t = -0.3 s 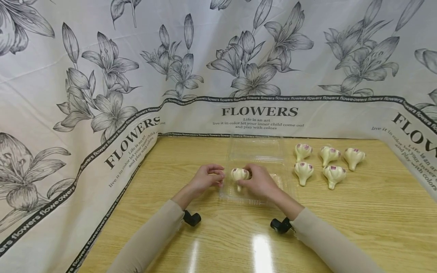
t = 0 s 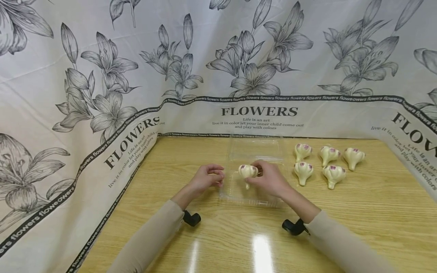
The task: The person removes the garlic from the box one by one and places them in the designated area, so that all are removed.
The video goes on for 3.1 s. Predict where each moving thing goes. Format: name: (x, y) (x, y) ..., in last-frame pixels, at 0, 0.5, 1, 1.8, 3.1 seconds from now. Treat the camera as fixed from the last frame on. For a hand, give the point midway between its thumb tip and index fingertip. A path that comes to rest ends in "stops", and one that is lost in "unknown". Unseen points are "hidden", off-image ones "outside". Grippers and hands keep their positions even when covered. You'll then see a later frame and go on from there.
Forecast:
white garlic bulb with purple marks: (248, 172) (270, 169) (290, 168) (331, 163) (362, 175)
right hand: (255, 173) (276, 169) (295, 168) (337, 163) (371, 174)

